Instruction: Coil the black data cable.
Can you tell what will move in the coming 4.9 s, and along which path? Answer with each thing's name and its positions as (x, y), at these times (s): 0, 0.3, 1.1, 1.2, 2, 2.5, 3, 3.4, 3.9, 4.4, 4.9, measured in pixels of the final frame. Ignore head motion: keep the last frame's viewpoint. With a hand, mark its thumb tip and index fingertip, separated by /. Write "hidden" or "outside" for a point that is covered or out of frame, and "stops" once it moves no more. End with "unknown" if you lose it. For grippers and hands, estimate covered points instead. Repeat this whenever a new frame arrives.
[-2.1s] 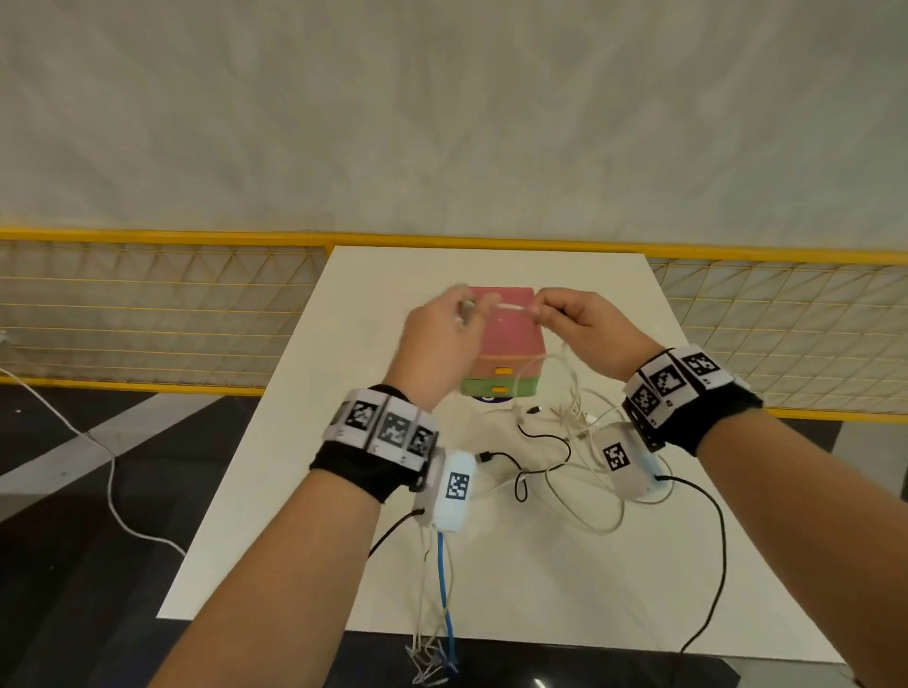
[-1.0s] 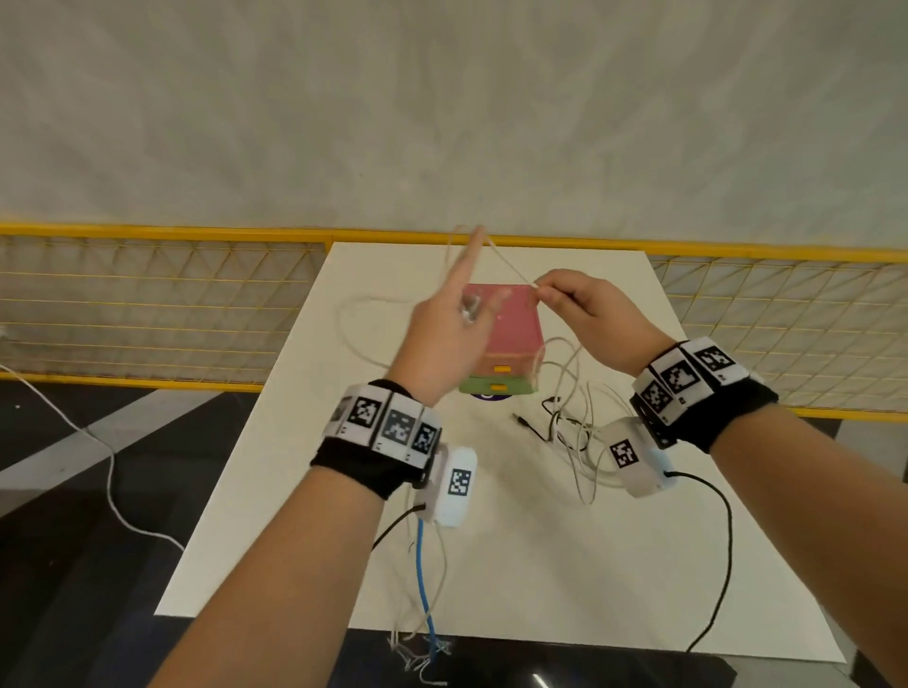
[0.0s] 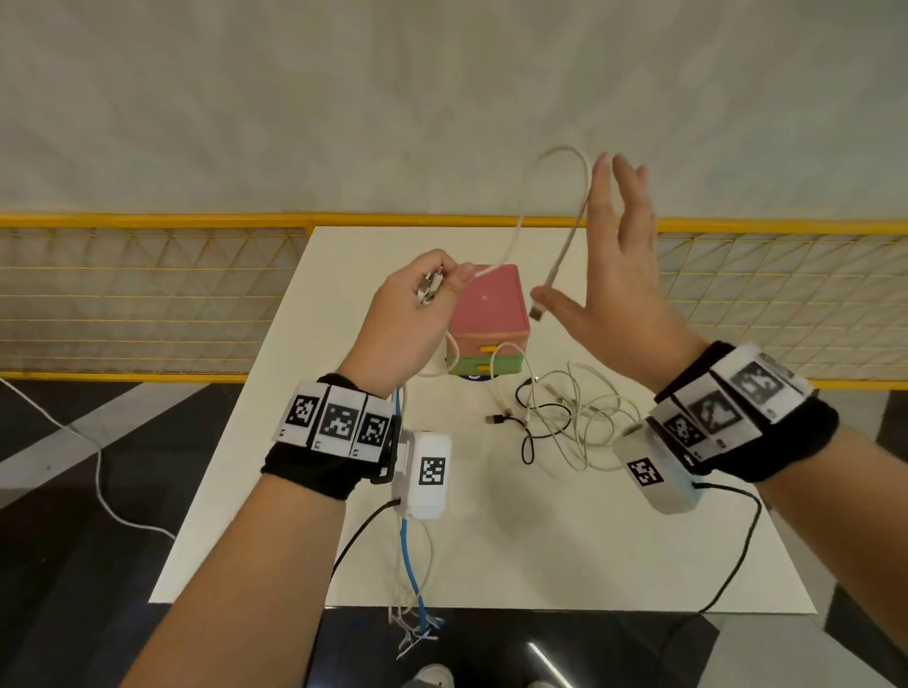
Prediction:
bundle of white and blue data cables: (406, 532) (406, 449) (459, 504) (461, 495) (403, 465) (405, 447) (424, 467) (454, 546) (434, 400) (464, 449) (448, 413)
black data cable: (536, 423) (536, 423) (536, 423) (536, 423) (536, 423) (534, 409) (488, 377) (516, 426) (485, 362) (494, 475) (433, 405)
white data cable: (539, 177) (543, 312) (512, 580) hidden hidden hidden hidden hidden hidden hidden hidden
left hand: (467, 262)/(460, 293) (492, 318)/(478, 348) (530, 335)/(524, 374) (512, 317)/(513, 357) (444, 279)/(427, 334) (420, 306)/(421, 346) (467, 325)/(459, 323) (489, 300)/(497, 323) (418, 245)/(435, 258) (503, 285)/(508, 302) (414, 210)/(428, 248)
right hand: (537, 286)/(610, 164) (531, 365)/(517, 289) (459, 464)/(463, 490) (455, 446)/(450, 478) (499, 510)/(463, 468) (512, 430)/(502, 417) (489, 354)/(494, 349) (504, 343)/(510, 332) (504, 367)/(497, 395) (455, 410)/(449, 351) (445, 434)/(435, 439)

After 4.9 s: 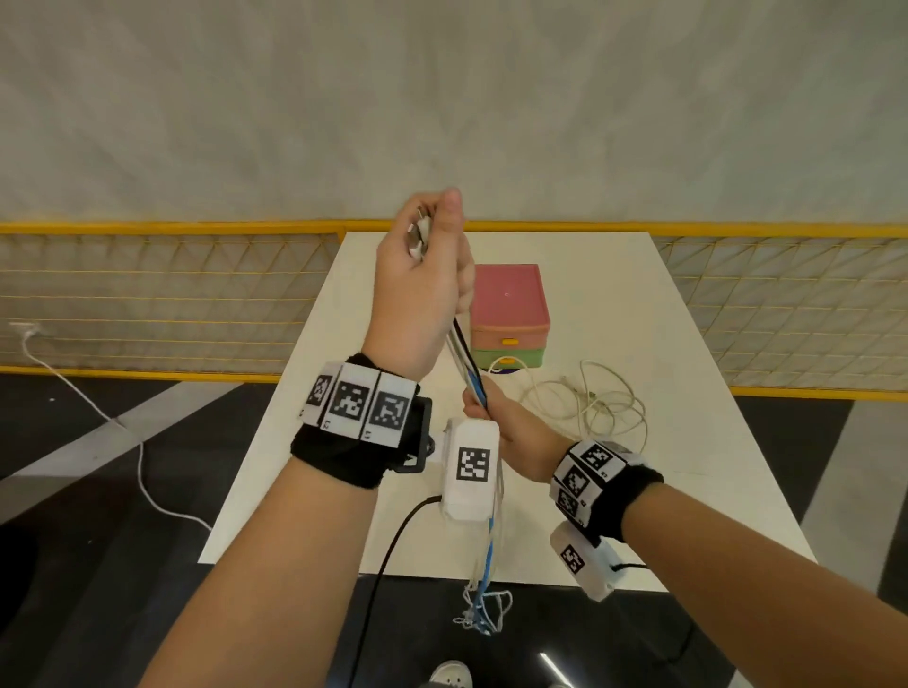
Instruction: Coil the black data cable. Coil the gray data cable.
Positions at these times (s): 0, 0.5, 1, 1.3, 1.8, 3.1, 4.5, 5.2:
bundle of white and blue data cables: (474, 380) (446, 416) (422, 375) (410, 378) (434, 411) (462, 486) (462, 491) (438, 479)
black data cable: (465, 348) (430, 372) (451, 356) (434, 357) (448, 349) hidden hidden hidden
white data cable: (560, 397) (560, 397) (560, 397) (524, 359) (533, 326) (561, 272) (565, 255) (516, 202)
left hand: (449, 195)/(460, 226) (348, 145)/(361, 190) (418, 211)/(425, 238) (410, 213)/(415, 241) (473, 264)/(483, 267) (538, 249)/(523, 280) (538, 300)/(523, 325) (423, 235)/(420, 234)
right hand: (470, 408)/(461, 412) (495, 534)/(478, 470) (537, 425)/(496, 415) (513, 422)/(499, 415) (529, 293)/(531, 269) (546, 271)/(548, 295) (551, 291)/(535, 299) (587, 274)/(573, 281)

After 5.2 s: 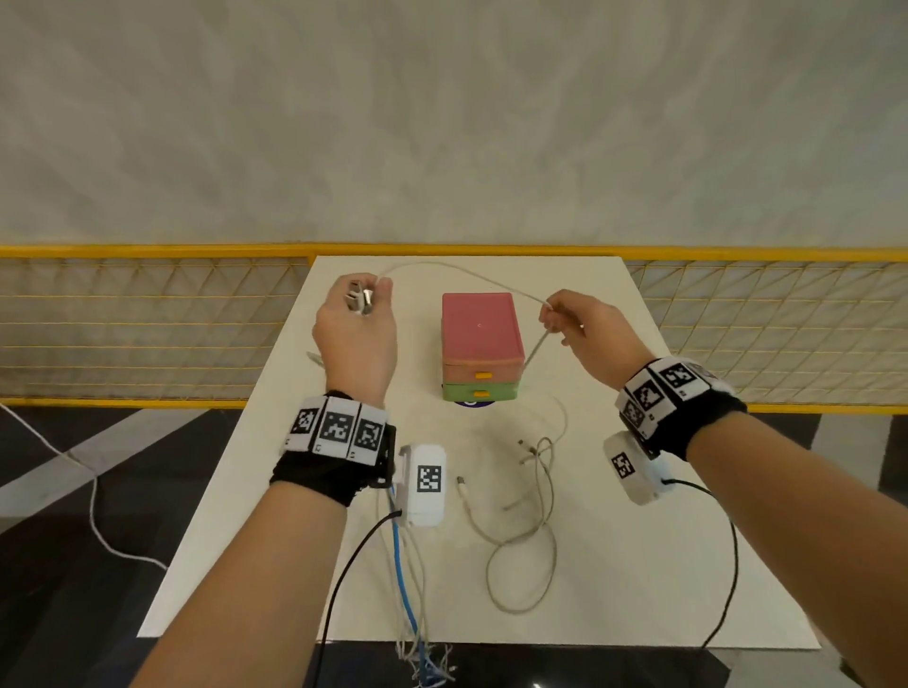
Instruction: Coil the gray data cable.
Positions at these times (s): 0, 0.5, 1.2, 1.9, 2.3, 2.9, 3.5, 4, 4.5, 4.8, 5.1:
bundle of white and blue data cables: (402, 546) (413, 555) (396, 633) (424, 545) (390, 516) (390, 522) (441, 510) (417, 461) (411, 523) (455, 540) (437, 461)
white data cable: (468, 272) (499, 300) (503, 433) (497, 604) (444, 553) (437, 513) hidden hidden hidden hidden hidden
light gray data cable: (521, 532) (521, 532) (521, 532) (521, 532) (521, 532) (504, 523) (508, 502) (492, 479) outside (499, 571) (437, 528)
left hand: (384, 277)/(380, 276) (488, 291)/(470, 304) (496, 382)/(482, 393) (512, 396)/(511, 401) (452, 371)/(453, 381) (462, 407)/(462, 414) (506, 349)/(506, 349) (442, 245)/(445, 306) (475, 340)/(467, 391) (522, 352)/(514, 382) (430, 228)/(429, 286)
right hand: (558, 314)/(544, 320) (522, 315)/(508, 335) (558, 509)/(494, 478) (432, 511)/(416, 471) (491, 558)/(436, 514) (530, 474)/(533, 476) (507, 412)/(524, 401) (488, 479)/(478, 479) (470, 549)/(477, 441) (418, 488)/(420, 514) (424, 513)/(437, 529)

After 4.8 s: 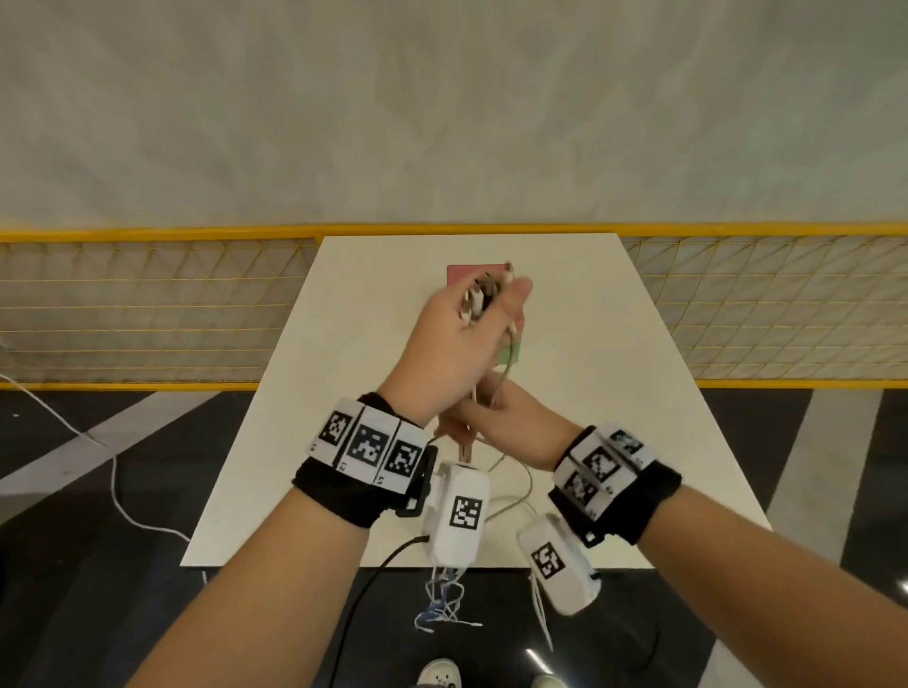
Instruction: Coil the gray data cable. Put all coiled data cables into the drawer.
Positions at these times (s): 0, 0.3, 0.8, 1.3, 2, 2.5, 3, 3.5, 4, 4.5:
bundle of white and blue data cables: (467, 440) (451, 375) (484, 420) (494, 426) (501, 439) (509, 435) (510, 421) (474, 356) (471, 338) (555, 395)
light gray data cable: (506, 369) (467, 339) hidden hidden hidden hidden hidden hidden hidden hidden
left hand: (522, 279)/(515, 303) (445, 168)/(445, 216) (504, 255)/(515, 219) (516, 245)/(510, 301) (477, 231)/(456, 281) (529, 303)/(505, 339) (444, 236)/(446, 253) (405, 272)/(401, 286) (411, 263)/(426, 264) (492, 266)/(504, 278)
right hand: (434, 406)/(436, 426) (439, 429)/(450, 448) (441, 348)/(458, 358) (467, 337)/(482, 349) (460, 332)/(472, 373) (482, 346)/(495, 365) (476, 327)/(478, 366) (477, 369)/(494, 392) (488, 350)/(504, 372) (473, 303)/(490, 326)

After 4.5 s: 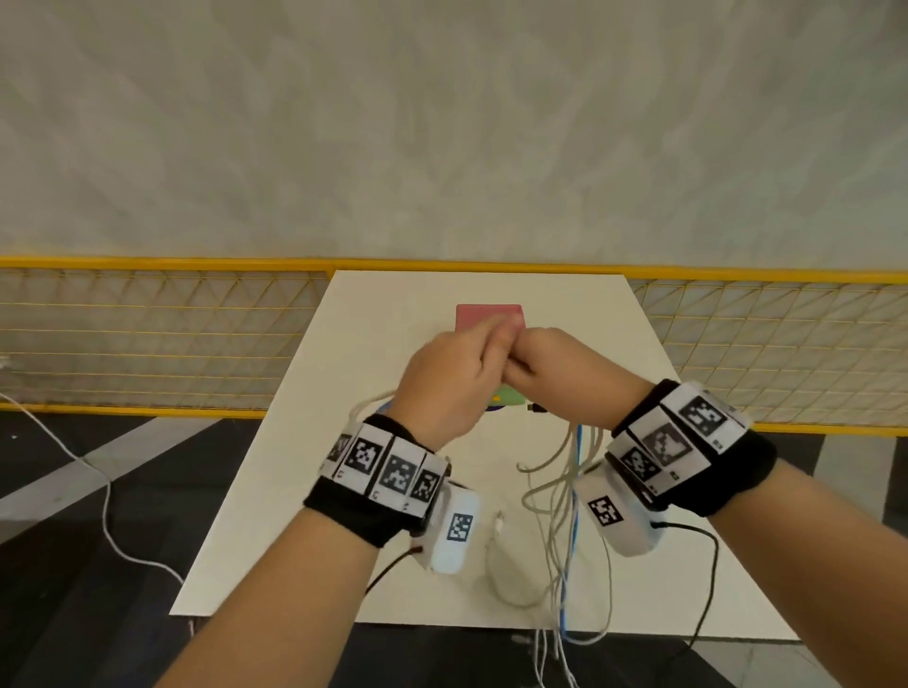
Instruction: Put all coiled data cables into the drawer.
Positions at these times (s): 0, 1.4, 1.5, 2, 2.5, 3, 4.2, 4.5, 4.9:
bundle of white and blue data cables: (570, 454) (527, 345) (520, 343) (513, 299) (488, 217) (471, 228) (520, 382) (515, 401) (530, 330)
left hand: (509, 321)/(519, 330) (533, 359)/(517, 339) (523, 355)/(500, 345) (527, 312)/(488, 317) (460, 172)/(461, 214) (424, 164)/(428, 206) (552, 294)/(512, 231) (557, 312)/(497, 237) (496, 356)/(485, 374)
right hand: (487, 355)/(505, 380) (521, 353)/(519, 363) (518, 345)/(505, 350) (517, 299)/(510, 290) (532, 342)/(528, 335) (540, 396)/(545, 400) (523, 333)/(503, 291) (522, 356)/(501, 343) (584, 340)/(582, 292)

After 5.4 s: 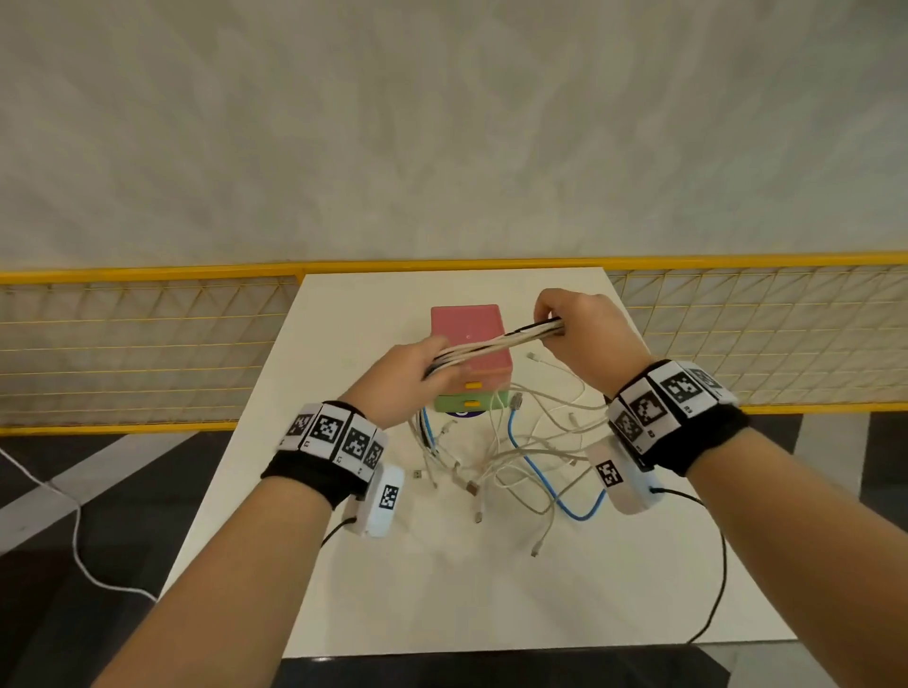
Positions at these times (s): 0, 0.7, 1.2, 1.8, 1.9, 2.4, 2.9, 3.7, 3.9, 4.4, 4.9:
bundle of white and blue data cables: (499, 342) (509, 337) (525, 391) (531, 402) (531, 401) (531, 403) (533, 412) (513, 359) (538, 421) (517, 344) (487, 322)
left hand: (464, 365)/(446, 373) (473, 359)/(460, 365) (506, 374)/(504, 370) (493, 315)/(517, 306) (481, 297)/(504, 298) (504, 324)/(505, 320) (511, 308)/(508, 330) (485, 344)/(490, 335) (558, 350)/(541, 296) (519, 347)/(509, 361) (534, 321)/(501, 349)
right hand: (553, 327)/(542, 326) (548, 331)/(536, 319) (509, 370)/(496, 345) (519, 369)/(508, 370) (518, 360)/(502, 363) (521, 364)/(505, 358) (481, 379)/(517, 281) (506, 360)/(530, 380) (500, 374)/(499, 355) (523, 360)/(519, 350) (492, 364)/(481, 372)

